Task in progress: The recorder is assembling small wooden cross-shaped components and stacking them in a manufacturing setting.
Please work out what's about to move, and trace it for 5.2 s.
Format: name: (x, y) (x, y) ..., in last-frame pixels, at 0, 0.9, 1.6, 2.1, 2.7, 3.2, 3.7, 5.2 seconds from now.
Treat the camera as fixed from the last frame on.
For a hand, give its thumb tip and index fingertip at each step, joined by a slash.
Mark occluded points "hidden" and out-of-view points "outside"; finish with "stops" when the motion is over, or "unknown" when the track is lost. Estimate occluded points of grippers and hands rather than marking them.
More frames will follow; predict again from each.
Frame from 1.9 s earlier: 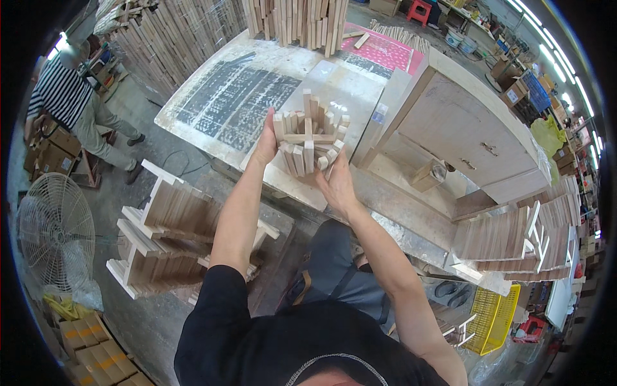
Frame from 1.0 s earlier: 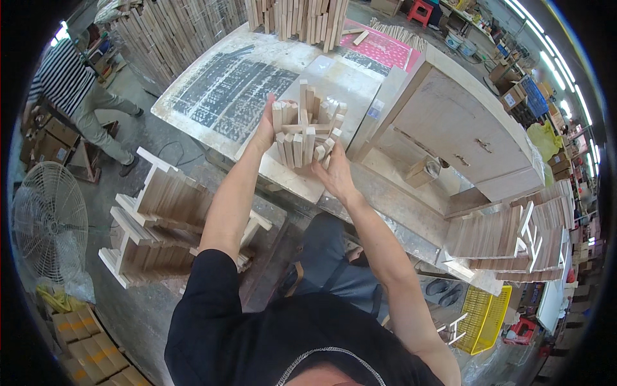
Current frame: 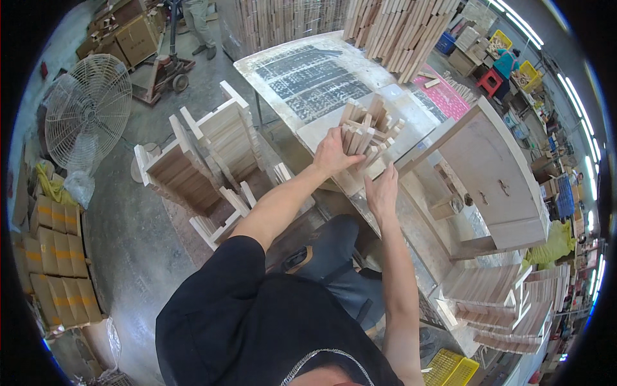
H-shaped wooden piece: hidden (516, 316) (448, 271) (423, 255) (405, 251) (399, 258) (402, 259) (441, 216)
H-shaped wooden piece: hidden hidden (254, 203) (244, 168) (403, 269) (401, 263) (403, 259) (441, 214)
left hand: (362, 158)/(340, 131) (360, 161)/(338, 127) (270, 202)/(268, 198) (263, 189)/(262, 182) (381, 272)/(390, 258) (389, 265)/(387, 265) (393, 261)/(391, 262) (425, 221)/(419, 212)
right hand: (369, 177)/(391, 162) (513, 319)/(516, 318) (441, 294)/(442, 287) (415, 271)/(415, 268) (407, 268)/(406, 259) (404, 272)/(401, 267) (404, 268)/(402, 264) (440, 233)/(444, 233)

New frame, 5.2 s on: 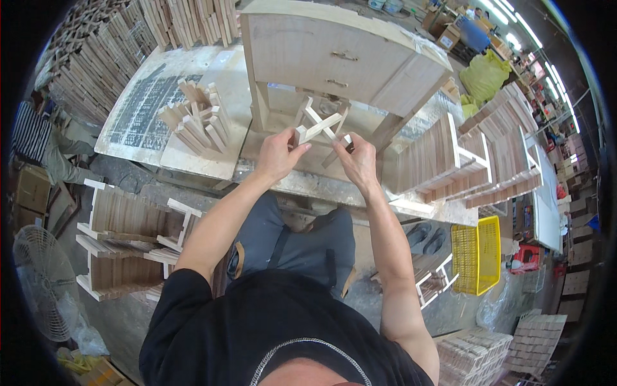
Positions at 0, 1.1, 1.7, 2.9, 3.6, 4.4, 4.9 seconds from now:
stack of nested wooden crosses: (196, 119) (196, 119) (196, 119) (196, 119) (200, 118) (200, 79) (195, 86)
H-shaped wooden piece: (323, 128) (327, 108) (324, 114) (141, 150) (155, 95) (254, 171) (196, 140)
H-shaped wooden piece: (321, 126) (319, 107) (312, 110) (141, 151) (154, 90) (248, 172) (195, 141)
left hand: (309, 146)/(299, 141) (315, 117)/(307, 114) (322, 121)/(314, 116) (165, 150)/(167, 144) (220, 138)/(187, 126) (214, 96)/(189, 91) (165, 253)/(157, 248)
right hand: (334, 144)/(340, 140) (337, 118)/(347, 115) (343, 119)/(356, 126) (259, 118)/(252, 100) (217, 46)/(218, 44) (311, 172)/(313, 165) (225, 126)/(231, 121)

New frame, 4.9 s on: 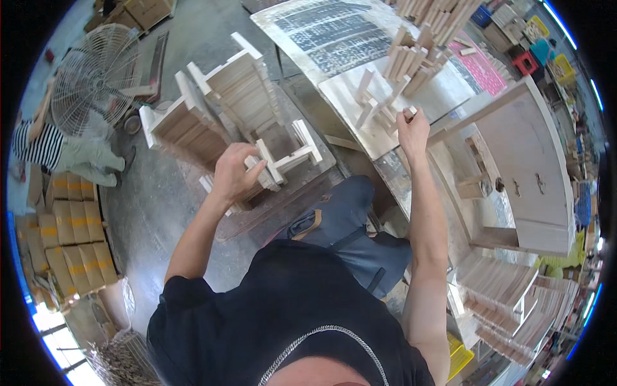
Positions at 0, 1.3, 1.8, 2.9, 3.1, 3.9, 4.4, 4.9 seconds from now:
H-shaped wooden piece: (256, 170) (347, 181) (381, 204) (419, 262) (417, 257) (422, 264) (416, 259) (423, 267)
H-shaped wooden piece: hidden hidden (523, 318) (420, 246) (417, 241) (423, 255) (421, 245) (418, 246)
left hand: (261, 163)/(257, 151) (339, 185)/(354, 182) (360, 219)/(367, 220) (404, 256)/(405, 254) (402, 253)/(402, 251) (405, 265)/(401, 259) (413, 259)/(402, 259) (404, 268)/(410, 254)
right hand: (400, 112)/(406, 113) (526, 327)/(536, 319) (524, 305)/(523, 305) (408, 268)/(412, 259) (405, 264)/(409, 256) (417, 265)/(418, 259) (420, 259)/(412, 255) (404, 267)/(414, 260)

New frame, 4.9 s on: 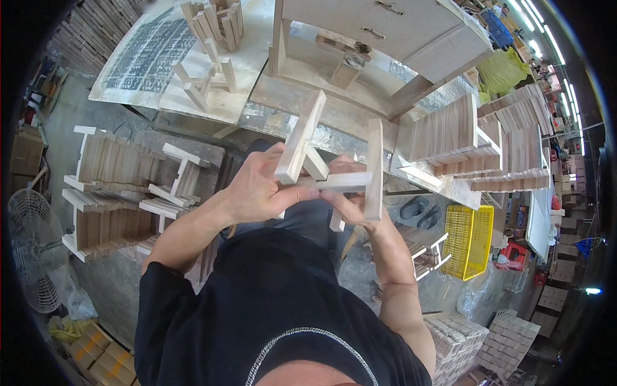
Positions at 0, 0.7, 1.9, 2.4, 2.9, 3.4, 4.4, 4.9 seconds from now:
H-shaped wooden piece: (335, 181) (329, 189) (308, 150) (314, 144) (340, 86) (344, 68) stops
H-shaped wooden piece: (316, 166) (311, 177) (309, 150) (315, 144) (345, 91) (354, 75) (363, 72) (359, 73)
left hand: (312, 198)/(311, 180) (310, 203)/(311, 181) (304, 154)/(310, 151) (314, 148)/(316, 150) (331, 98)/(324, 94) (339, 78)/(334, 75) (343, 70)/(335, 66) (339, 71)/(333, 65)
right hand: (319, 195)/(324, 181) (319, 211)/(322, 188) (312, 187)/(317, 159) (324, 163)/(324, 149) (349, 108)/(352, 105) (359, 88)/(363, 87) (360, 80)/(371, 87) (357, 84)/(369, 90)

